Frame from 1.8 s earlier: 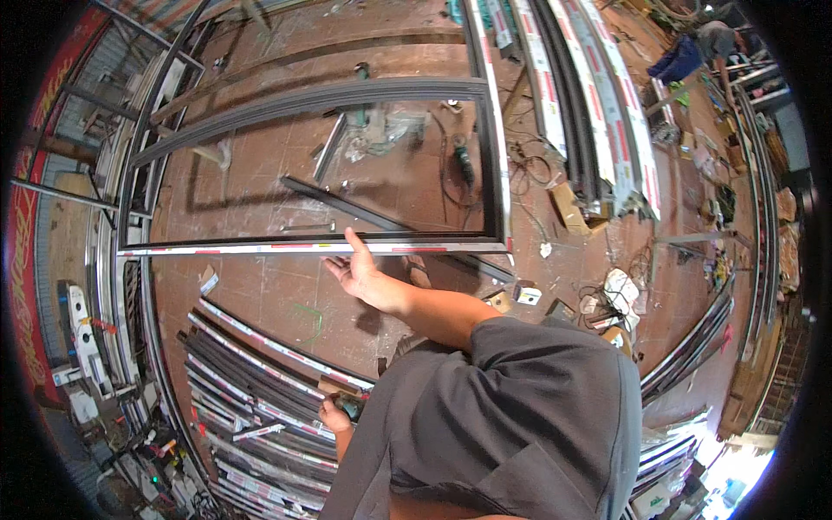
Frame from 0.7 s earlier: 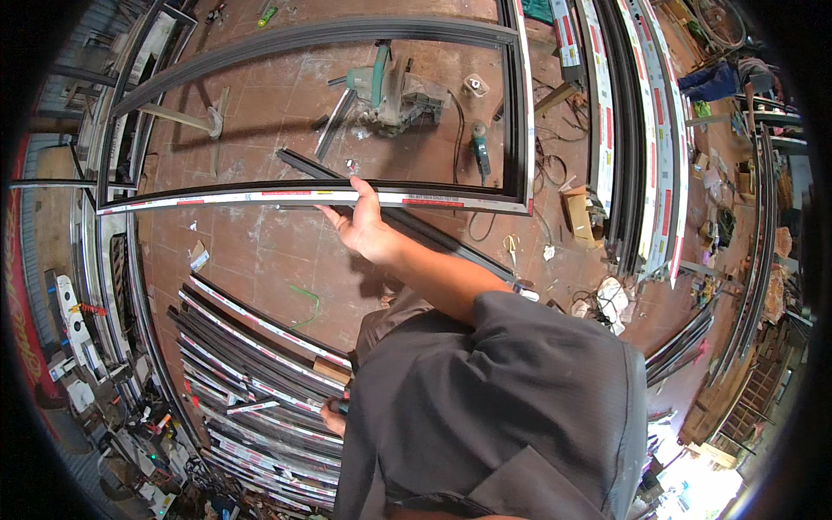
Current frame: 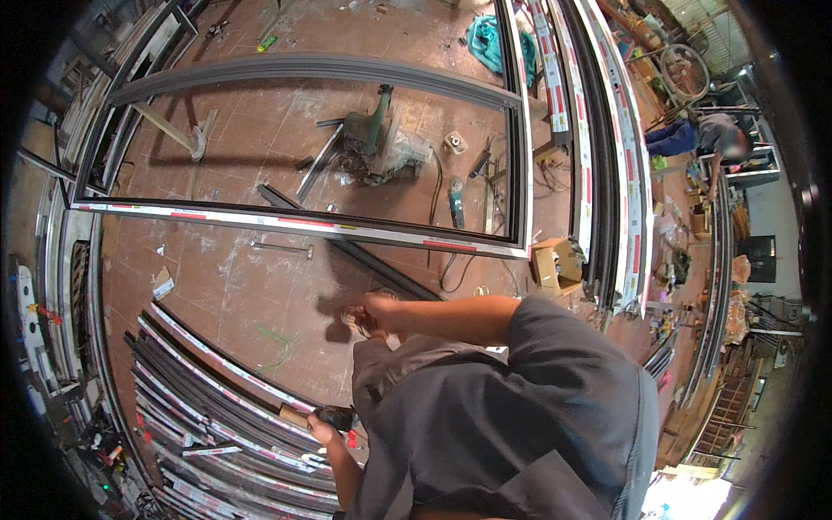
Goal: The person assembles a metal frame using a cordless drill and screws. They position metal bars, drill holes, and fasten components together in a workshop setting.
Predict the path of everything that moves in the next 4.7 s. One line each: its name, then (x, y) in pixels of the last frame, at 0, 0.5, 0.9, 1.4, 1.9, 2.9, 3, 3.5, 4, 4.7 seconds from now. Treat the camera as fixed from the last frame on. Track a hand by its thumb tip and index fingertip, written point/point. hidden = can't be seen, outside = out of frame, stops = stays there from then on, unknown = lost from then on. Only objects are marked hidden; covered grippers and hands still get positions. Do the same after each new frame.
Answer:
teal cordless drill: (334, 417) (311, 354) (313, 299) (320, 271) (344, 257) (358, 240) (358, 242) (363, 250) (370, 247) (383, 255)
small clear plastic tub: (455, 143) (455, 143) (455, 143) (455, 143) (452, 143) (412, 210) (401, 217) (391, 217) stops
small dark metal profile offcut: hidden hidden hidden hidden (417, 189) (417, 189) (417, 189) (386, 211) (400, 202) (417, 207)
thin drill bit: hidden hidden hidden hidden (326, 237) (344, 221) (344, 222) (350, 229) (357, 225) hidden
left hand: (309, 411)/(318, 407) (292, 343)/(302, 342) (299, 288)/(307, 285) (301, 262)/(310, 262) (328, 243)/(335, 246) (345, 227)/(351, 233) (345, 229)/(350, 235) (355, 235)/(359, 243) (362, 232)/(366, 239) (381, 240)/(384, 246)
right hand: (347, 298)/(348, 309) (377, 300)/(380, 288) (392, 260)/(393, 248) (440, 178)/(446, 172) (452, 160)/(457, 153) (423, 222)/(421, 219) (411, 228)/(409, 226) (393, 222)/(385, 214) (404, 208)/(402, 201) (380, 238)/(371, 240)

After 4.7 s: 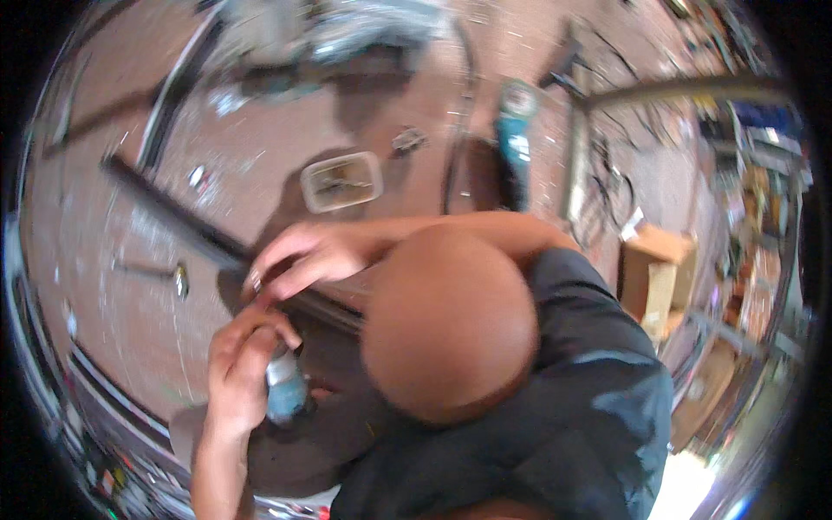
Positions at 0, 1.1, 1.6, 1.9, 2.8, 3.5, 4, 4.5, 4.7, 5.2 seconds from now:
teal cordless drill: (285, 383) (269, 230) (264, 230) (261, 230) (263, 240) (253, 241) (253, 241) (261, 229) (271, 229) (263, 240)
long dark metal bar: (227, 250) (227, 250) (227, 250) (227, 250) (227, 250) (207, 216) (190, 249) (189, 270) (189, 261) (215, 342)
teal angle grinder: (515, 140) (518, 125) (545, 154) (601, 242) (585, 264) hidden hidden hidden hidden hidden
left hand: (267, 331)/(287, 344) (229, 211)/(251, 224) (226, 189)/(246, 203) (235, 183)/(253, 197) (290, 185)/(258, 170) (236, 239)/(230, 247) (229, 261)/(225, 268) (230, 282)/(229, 290) (232, 282)/(234, 287) (245, 348)/(244, 349)
right hand: (277, 299)/(260, 297) (492, 150)/(531, 133) (521, 174)/(548, 162) (578, 243)/(602, 243) (551, 239)/(571, 238) (521, 160)/(538, 142) (354, 110)/(337, 83) (291, 226)/(240, 191) (301, 221)/(257, 204) (289, 210)/(278, 216)

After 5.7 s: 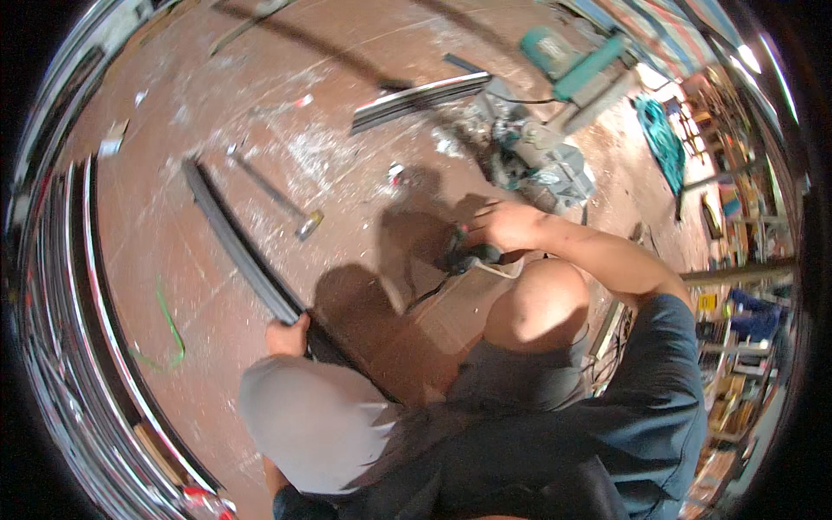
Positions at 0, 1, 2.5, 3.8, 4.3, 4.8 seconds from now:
teal cordless drill: (468, 252) (430, 271) (98, 181) hidden hidden hidden
long dark metal bar: (276, 299) (276, 296) (291, 255) stops
left hand: (304, 318)/(291, 325) (298, 323)/(284, 330) (143, 460)/(152, 462) unknown
right hand: (486, 253)/(466, 244) (432, 262)/(419, 259) (115, 206)/(123, 160) unknown

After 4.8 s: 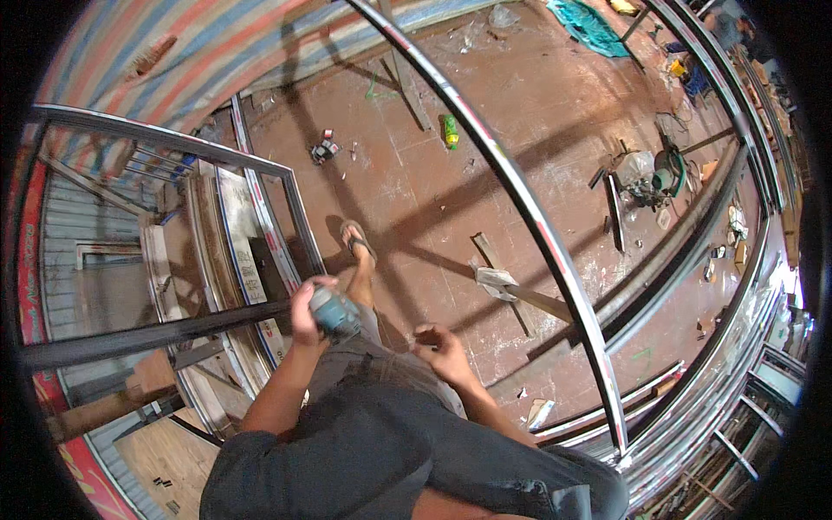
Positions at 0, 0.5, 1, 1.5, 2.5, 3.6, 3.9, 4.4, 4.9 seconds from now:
teal cordless drill: (334, 315) (326, 155) (320, 154) (398, 87) (470, 43) (545, 77) (569, 67) (591, 41) (608, 18)
long twist drill bit: hidden hidden hidden hidden hidden (575, 102) (589, 73) (608, 44) (639, 25)
left hand: (306, 286)/(331, 283) (320, 143)/(333, 144) (309, 142)/(317, 145) (386, 63)/(390, 71) (468, 32)/(470, 40) (557, 72)/(554, 78) (572, 72)/(568, 74) (598, 49)/(591, 51) (634, 20)/(626, 28)
right hand: (414, 348)/(418, 334) (433, 194)/(444, 189) (499, 147)/(503, 143) (522, 145)/(523, 145) (463, 51)/(462, 53) (574, 99)/(572, 99) (588, 71)/(587, 71) (610, 44)/(609, 46) (633, 23)/(633, 26)

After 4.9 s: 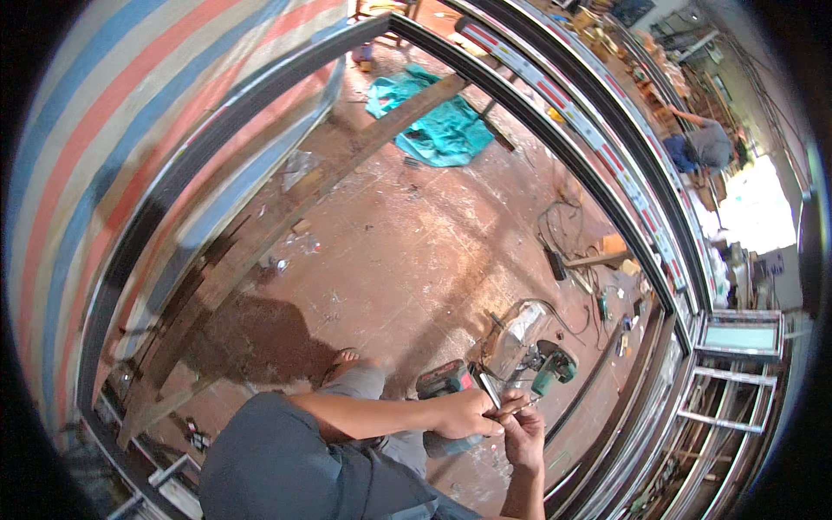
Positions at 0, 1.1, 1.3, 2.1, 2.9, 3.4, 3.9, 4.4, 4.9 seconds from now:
teal cordless drill: (450, 406) (511, 448) (521, 437) (548, 506) (520, 506) (541, 489) (545, 482) (548, 479) (550, 477)
long twist drill bit: (517, 404) (511, 424) (507, 373) (601, 475) (540, 500) (560, 486) (570, 484) stops
left hand: (503, 433)/(483, 430) (526, 420)/(535, 423) (519, 384)/(519, 389) (598, 411)/(604, 407) (584, 465)/(593, 466) stops
right hand: (504, 417)/(502, 413) (469, 456)/(494, 390) (505, 461)/(535, 405) (551, 488)/(571, 493) (538, 484)/(523, 500) (557, 471)/(544, 488) (557, 465)/(554, 484) stops

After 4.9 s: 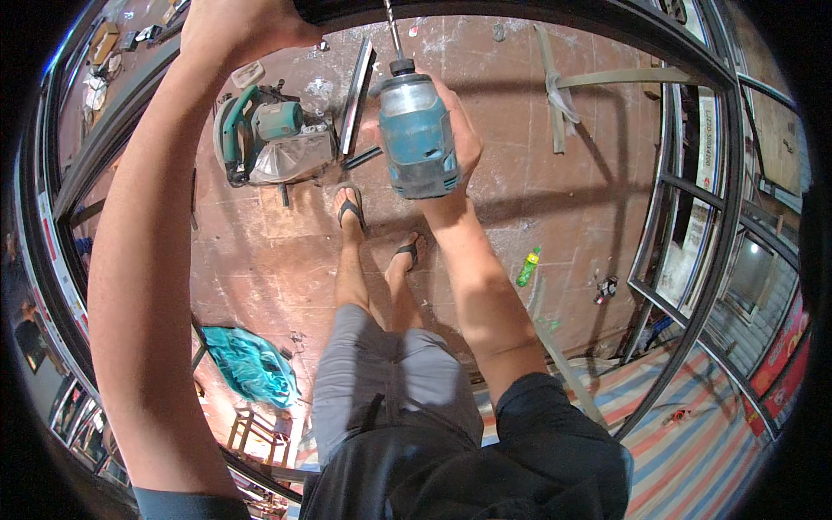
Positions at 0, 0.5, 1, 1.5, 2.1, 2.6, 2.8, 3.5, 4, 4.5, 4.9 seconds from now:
teal cordless drill: (417, 134) (423, 136) (428, 134) (425, 132) (431, 128) (426, 128) (429, 123) (423, 112) stops
right hand: (370, 127)/(419, 74) (400, 118)/(422, 72) (414, 117)/(425, 70) (429, 115)/(426, 65) (438, 113)/(428, 62) (436, 113)/(428, 62) (435, 110)/(433, 55) (427, 98)/(427, 44) (415, 103)/(428, 46) (411, 101)/(425, 45) (420, 95)/(426, 42)

